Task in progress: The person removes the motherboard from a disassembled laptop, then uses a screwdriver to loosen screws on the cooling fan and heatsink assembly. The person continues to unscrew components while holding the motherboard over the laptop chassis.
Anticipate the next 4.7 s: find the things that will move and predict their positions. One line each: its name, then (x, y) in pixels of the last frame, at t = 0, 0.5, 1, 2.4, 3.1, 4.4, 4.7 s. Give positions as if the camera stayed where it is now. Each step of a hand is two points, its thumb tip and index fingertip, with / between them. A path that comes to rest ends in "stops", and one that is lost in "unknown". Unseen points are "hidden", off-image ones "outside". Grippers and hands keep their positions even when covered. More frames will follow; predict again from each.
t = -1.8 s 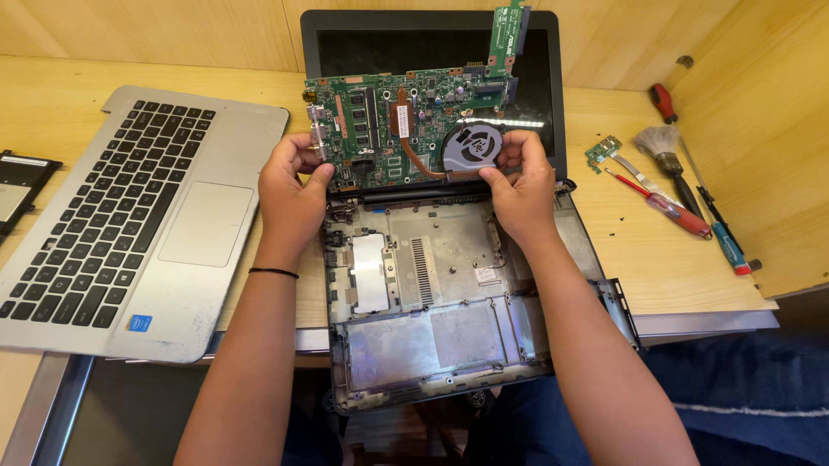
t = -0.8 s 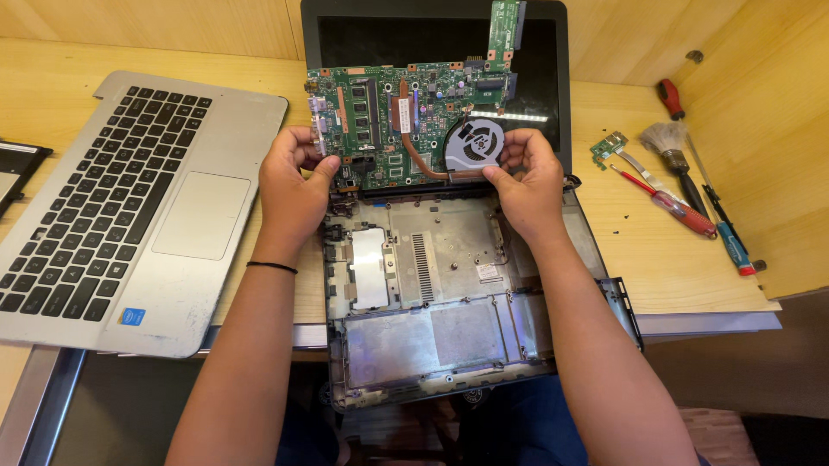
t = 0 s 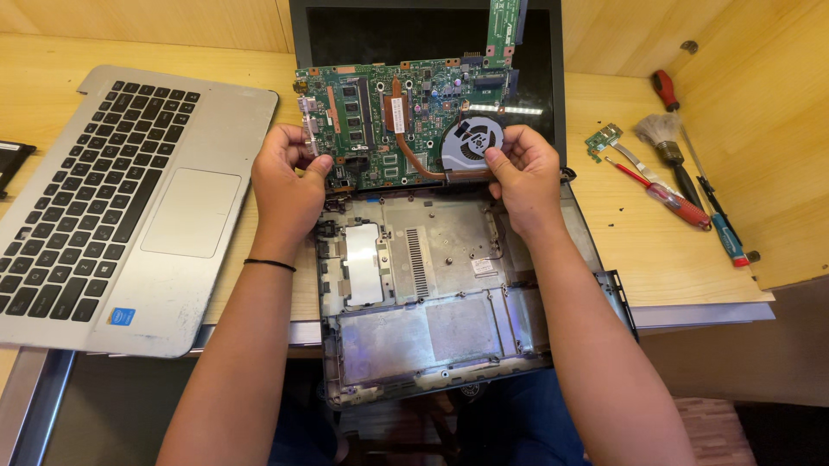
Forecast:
green motherboard with fan and heatsink: (403, 123) (378, 115) (379, 113) (381, 136) (404, 143) stops
red tester screwdriver with translucent handle: (661, 194) (661, 194) (662, 187) hidden (682, 180) (712, 182) (759, 184)
small green circuit board with ribbon cable: (605, 138) (605, 138) (605, 138) (605, 138) (624, 146) (596, 139) (596, 139)
left hand: (329, 154)/(315, 140) (317, 154)/(303, 138) (319, 157)/(305, 143) (333, 156)/(315, 165) (664, 162)/(682, 141) (494, 114)/(490, 118) (279, 221)/(321, 197)
right hand: (489, 147)/(492, 144) (541, 125)/(542, 106) (674, 186)/(678, 172) (664, 194)/(667, 151) (686, 187)/(678, 174) (692, 199)/(730, 171) (734, 198)/(757, 172)

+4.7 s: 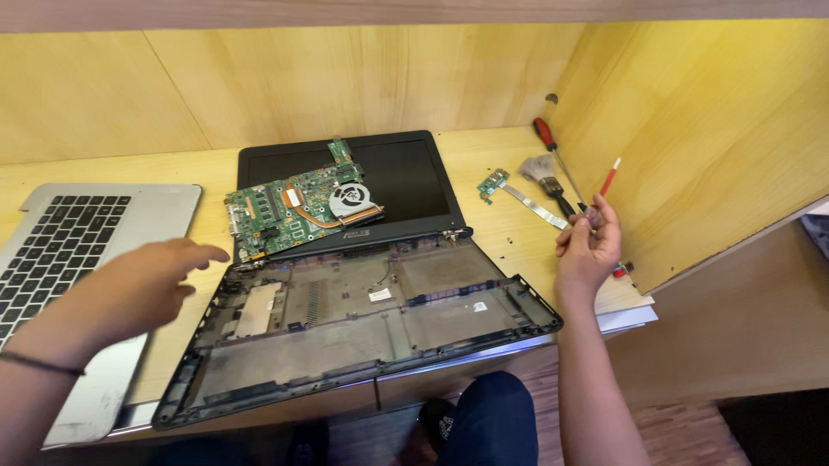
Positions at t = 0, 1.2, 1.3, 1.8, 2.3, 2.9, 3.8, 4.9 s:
green motherboard with fan and heatsink: (298, 207) (298, 207) (298, 207) (305, 274) (314, 252) (307, 237) stops
red tester screwdriver with translucent handle: (597, 207) (635, 208) (623, 220) (609, 248) (587, 312) (515, 331) (333, 264) (323, 269)
black laptop chassis with attached screen: (360, 259) (410, 291) (409, 293) (398, 296) stops
left hand: (183, 289)/(226, 262) (367, 442)/(330, 445) (344, 452)/(334, 428) (291, 335)/(243, 280) (258, 267)/(265, 239) (259, 273)/(257, 237) (265, 279)/(259, 245) (255, 291)/(247, 250)
right hand: (583, 221)/(595, 197) (627, 213)/(648, 208) (622, 224)/(635, 218) (600, 266)/(620, 243) (573, 326)/(601, 307) (529, 350)/(516, 319) (334, 280)/(330, 261) (319, 280)/(326, 261)

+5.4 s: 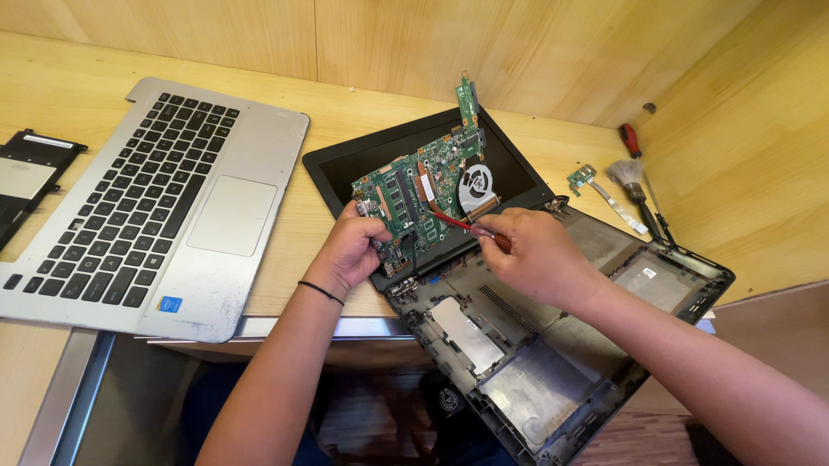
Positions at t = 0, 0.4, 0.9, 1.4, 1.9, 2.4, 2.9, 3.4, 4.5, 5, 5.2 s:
red tester screwdriver with translucent handle: (475, 230) (477, 230) (471, 232) (470, 229) (457, 219) (471, 230) (453, 223) (463, 224) (458, 220) (469, 231) (466, 219)
left hand: (391, 243)/(390, 205) (390, 243)/(390, 202) (390, 247)/(389, 207) (393, 249)/(395, 209) (391, 250)/(386, 215) (391, 249)/(380, 215) (389, 250)/(381, 217) (386, 249)/(384, 218) (386, 250)/(381, 220) (391, 250)/(388, 217) (386, 249)/(379, 216)
right hand: (482, 238)/(476, 226) (484, 243)/(479, 229) (477, 244)/(472, 225) (478, 243)/(470, 235) (481, 228)/(473, 218) (481, 244)/(474, 235) (478, 242)/(471, 235) (488, 240)/(487, 232) (475, 231)/(468, 220) (470, 235)/(474, 250) (476, 234)/(474, 223)

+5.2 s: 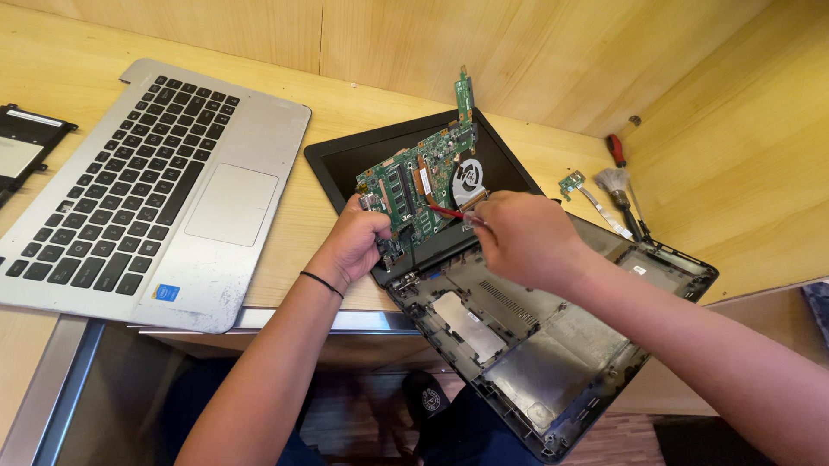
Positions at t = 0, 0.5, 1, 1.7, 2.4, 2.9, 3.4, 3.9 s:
right hand: (479, 232)/(477, 222) (472, 233)/(494, 232) (475, 230)/(462, 223) (487, 234)/(488, 228) (479, 225)/(482, 239) (462, 233)/(484, 215) (480, 223)/(471, 217) (473, 231)/(481, 235)

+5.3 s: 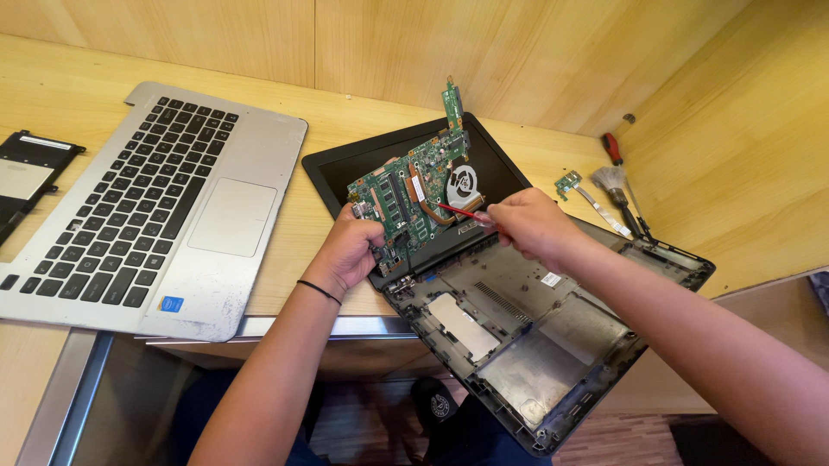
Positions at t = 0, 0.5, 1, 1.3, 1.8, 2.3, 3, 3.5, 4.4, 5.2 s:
red tester screwdriver with translucent handle: (482, 219) (472, 207) (457, 206) (472, 202) (462, 205) (462, 201) (461, 203) (465, 208) (460, 207) (473, 207)
right hand: (491, 212)/(486, 230) (479, 215)/(474, 208) (474, 213)/(473, 214) (475, 204)/(500, 205) (476, 210)/(479, 213) (490, 196)/(483, 203) (495, 195)/(479, 203) (490, 209)/(481, 207) (477, 217)/(476, 216) (477, 219)/(492, 205)

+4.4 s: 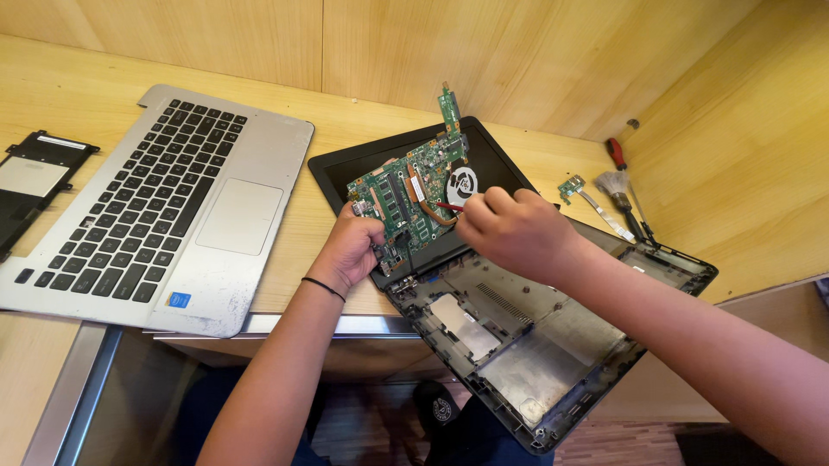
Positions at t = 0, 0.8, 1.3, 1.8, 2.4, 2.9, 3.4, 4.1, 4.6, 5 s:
red tester screwdriver with translucent handle: (462, 208) (475, 208) (477, 211) (471, 212) (474, 196) (463, 194) (445, 187) (460, 190) (444, 190) (459, 195)
left hand: (381, 249)/(378, 212) (386, 249)/(380, 211) (387, 252)/(382, 213) (384, 250)/(383, 212) (388, 250)/(387, 215) (386, 251)/(389, 214) (394, 248)/(409, 174) (407, 242)/(406, 205) (400, 243)/(405, 169) (403, 244)/(405, 204)
right hand: (480, 218)/(478, 217) (479, 220)/(494, 206) (477, 225)/(501, 208) (494, 220)/(489, 208) (484, 214)/(476, 190) (475, 208)/(466, 186) (469, 196)/(462, 196) (470, 201)/(470, 192) (466, 201)/(468, 203) (461, 203)/(461, 216)

